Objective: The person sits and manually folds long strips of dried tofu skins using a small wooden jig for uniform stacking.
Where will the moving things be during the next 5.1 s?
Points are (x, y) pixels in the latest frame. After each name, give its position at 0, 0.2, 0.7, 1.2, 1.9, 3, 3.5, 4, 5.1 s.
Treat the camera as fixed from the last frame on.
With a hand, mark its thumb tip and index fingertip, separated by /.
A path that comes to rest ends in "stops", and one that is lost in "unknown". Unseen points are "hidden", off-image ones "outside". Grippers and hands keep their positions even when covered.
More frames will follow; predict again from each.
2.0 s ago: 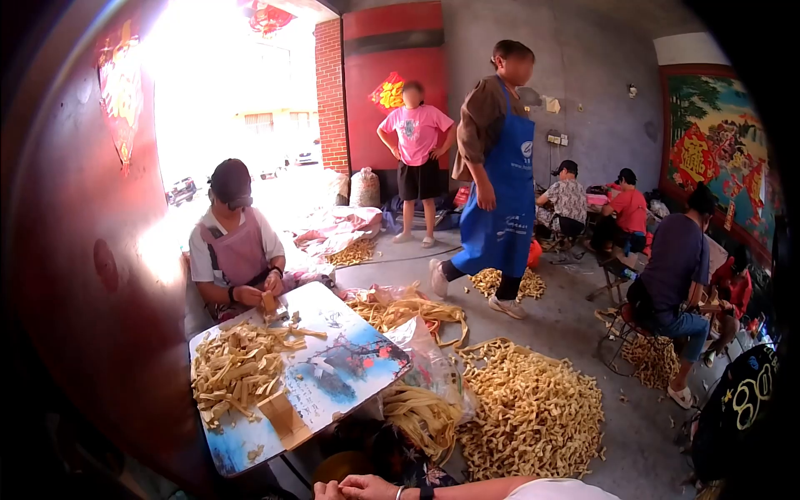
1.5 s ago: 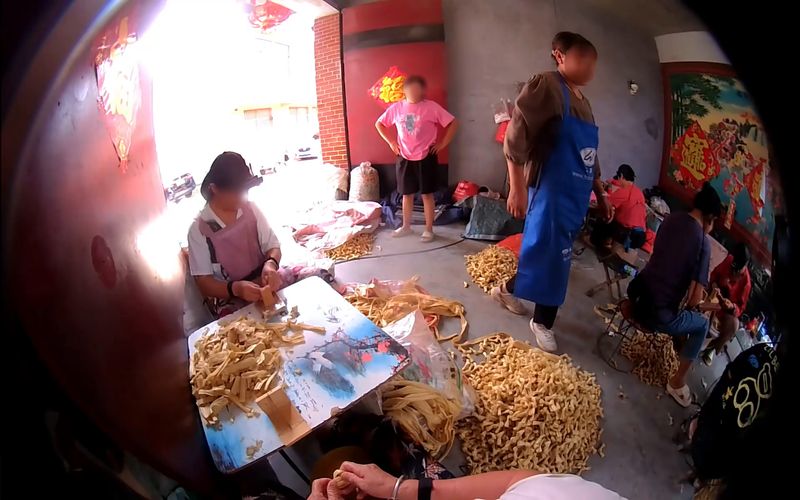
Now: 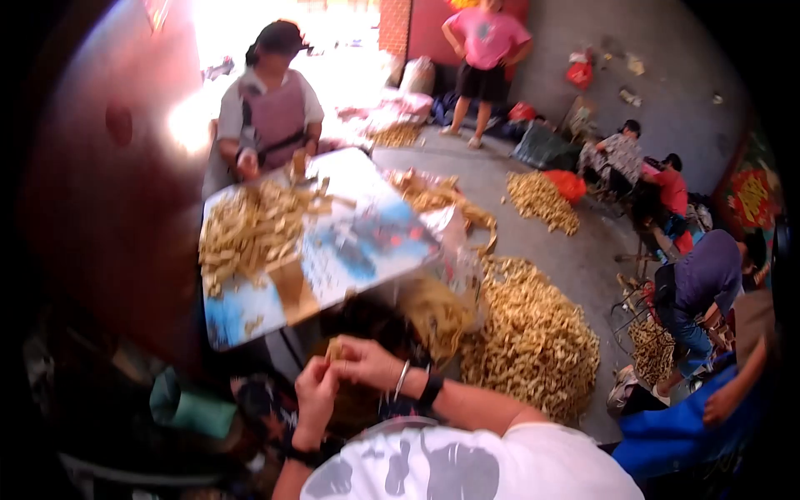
long dried tofu skin strip: (335, 350) (339, 349) (335, 352) (334, 373) (305, 304) (311, 316) (334, 364) (358, 377) (330, 377)
left hand: (334, 367)/(336, 372) (337, 367)/(339, 369) (330, 367)/(329, 358) (328, 359)/(328, 361) (292, 308)/(290, 309) (309, 326)/(308, 318) (330, 371)/(338, 369) (350, 382)/(355, 376) (317, 372)/(320, 377)
right hand: (332, 364)/(332, 361) (330, 364)/(334, 361) (334, 366)/(334, 366) (333, 375)/(336, 377) (319, 295)/(320, 296) (313, 328)/(313, 315) (331, 394)/(331, 388) (351, 360)/(351, 369) (342, 376)/(344, 373)

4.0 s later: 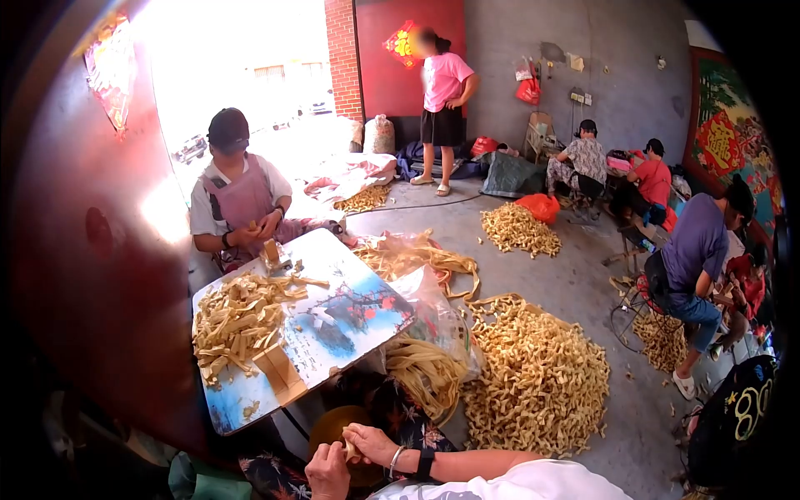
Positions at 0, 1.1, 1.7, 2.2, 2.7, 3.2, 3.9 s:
long dried tofu skin strip: (350, 446) (324, 450) (323, 440) (337, 427) (324, 424) (272, 366) (253, 390)
left hand: (341, 453)/(344, 447) (311, 447)/(315, 450) (322, 442)/(324, 436) (331, 446)/(334, 447) (317, 440)/(322, 443) (260, 376)/(262, 379) (254, 393)/(259, 398)
right hand: (343, 432)/(345, 440) (334, 447)/(337, 445) (326, 437)/(331, 436) (328, 443)/(333, 441) (320, 410)/(327, 415) (282, 355)/(285, 357) (303, 378)/(308, 377)

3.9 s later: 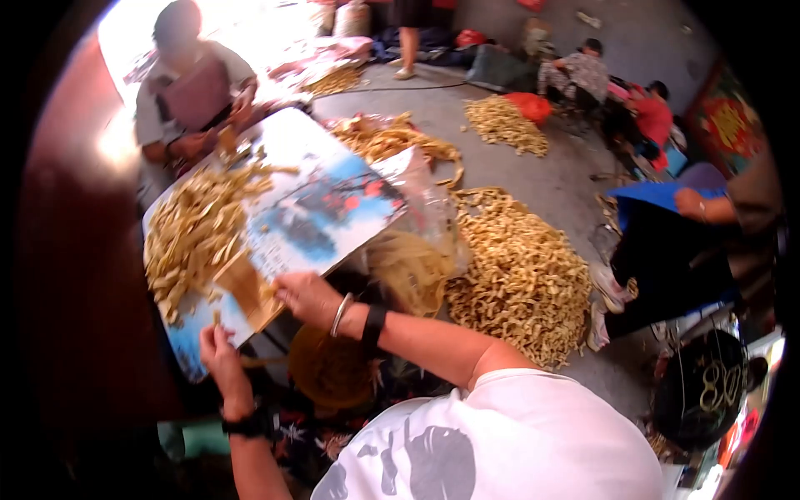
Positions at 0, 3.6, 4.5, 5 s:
right hand: (276, 296)/(282, 294) (341, 375)/(338, 380) unknown

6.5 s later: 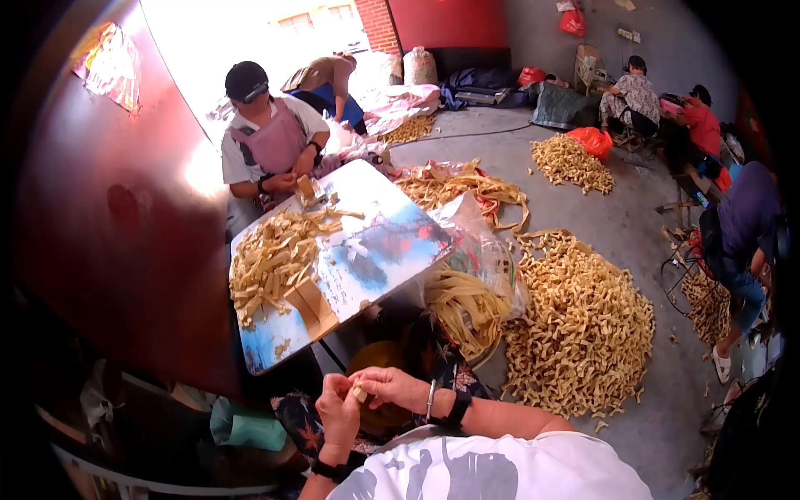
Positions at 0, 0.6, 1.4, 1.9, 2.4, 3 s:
long dried tofu skin strip: (359, 392) (345, 380) (349, 380) (336, 361) (302, 297) (301, 313)
left hand: (355, 385)/(352, 383) (328, 384)/(330, 380) (347, 391)/(352, 395) (329, 375)/(332, 376) (293, 303)/(293, 305) (299, 315)/(302, 319)
right hand: (361, 379)/(352, 383) (363, 379)/(365, 385) (342, 380)/(345, 381) (334, 355)/(336, 360) (311, 288)/(313, 287) (330, 297)/(330, 298)

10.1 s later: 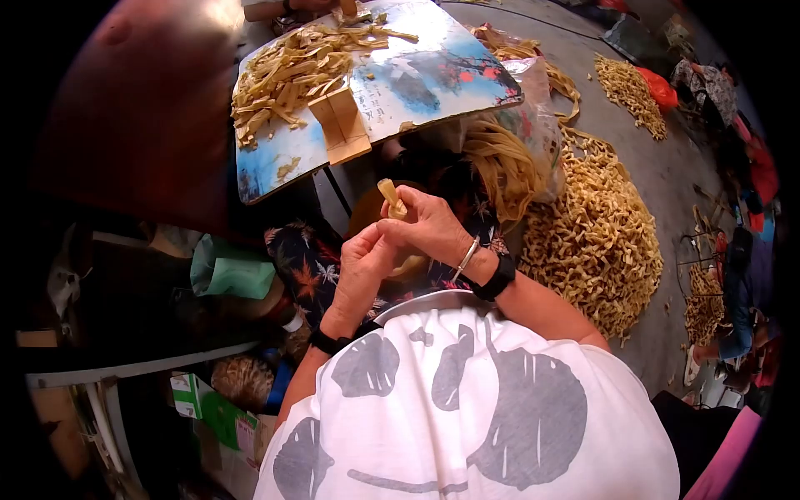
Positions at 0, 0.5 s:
left hand: (396, 228)/(404, 241) (376, 219)/(384, 235)
right hand: (381, 221)/(390, 215) (384, 192)/(385, 198)

